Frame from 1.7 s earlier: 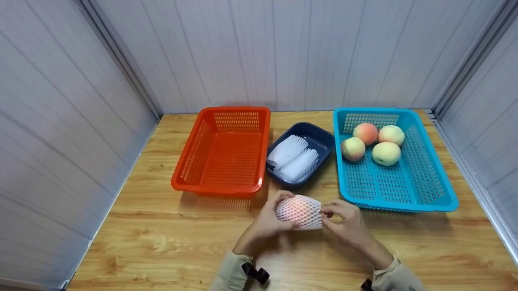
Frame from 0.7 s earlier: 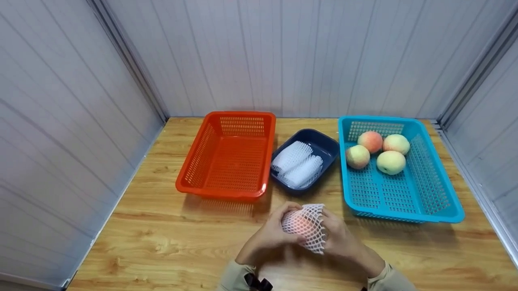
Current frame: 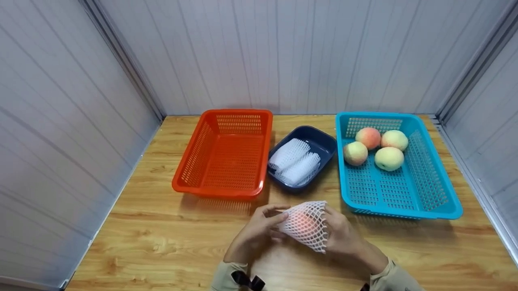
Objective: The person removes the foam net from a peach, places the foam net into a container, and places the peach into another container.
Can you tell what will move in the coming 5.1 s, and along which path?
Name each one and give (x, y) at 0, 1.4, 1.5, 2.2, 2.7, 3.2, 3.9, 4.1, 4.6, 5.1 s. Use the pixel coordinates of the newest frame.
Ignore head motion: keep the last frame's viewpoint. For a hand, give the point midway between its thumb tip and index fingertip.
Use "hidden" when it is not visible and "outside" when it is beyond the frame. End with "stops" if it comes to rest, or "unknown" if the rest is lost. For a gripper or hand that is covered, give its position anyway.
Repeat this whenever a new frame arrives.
pink-orange peach: (304, 224) (326, 229) (329, 230) (344, 229) (350, 231) (347, 234) (346, 238) stops
white foam net: (306, 226) (306, 226) (305, 226) (303, 225) (302, 218) (302, 189) (309, 158) (308, 153) (311, 160) (307, 163)
left hand: (287, 211) (284, 216) (284, 216) (282, 218) (279, 213) (281, 195) (286, 165) (286, 161) (294, 166) (298, 177)
right hand: (311, 226) (324, 231) (326, 232) (342, 234) (347, 236) (345, 239) (343, 242) stops

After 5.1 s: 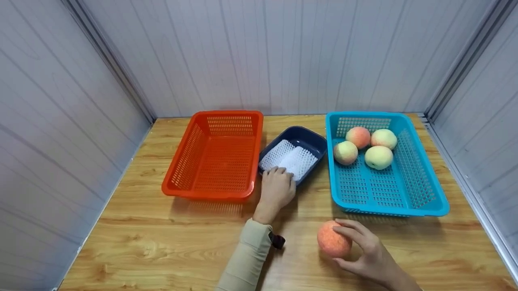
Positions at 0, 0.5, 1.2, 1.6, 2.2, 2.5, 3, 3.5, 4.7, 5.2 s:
pink-orange peach: (334, 239) (333, 239) (338, 234) (351, 218) (364, 183) (369, 171) (364, 152) (363, 161) (361, 167) (361, 168)
left hand: (289, 177) (299, 181) (296, 179) (311, 188) (334, 199) (337, 202) (339, 204) stops
right hand: (331, 242) (330, 242) (334, 236) (349, 222) (363, 185) (366, 172) (358, 150) (356, 157) (353, 164) (351, 165)

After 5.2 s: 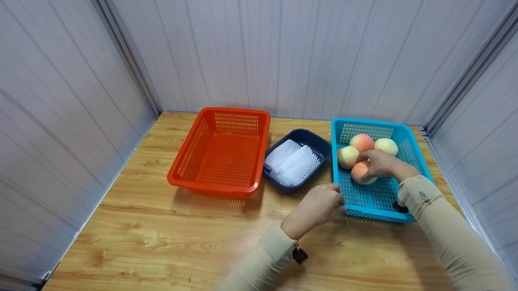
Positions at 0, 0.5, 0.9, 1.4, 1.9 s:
pink-orange peach: (363, 173) (381, 183) (373, 179) stops
left hand: (340, 207) (340, 207) (340, 206) (340, 199) (307, 137)
right hand: (354, 169) (359, 169) (359, 164) (358, 151) (350, 125)

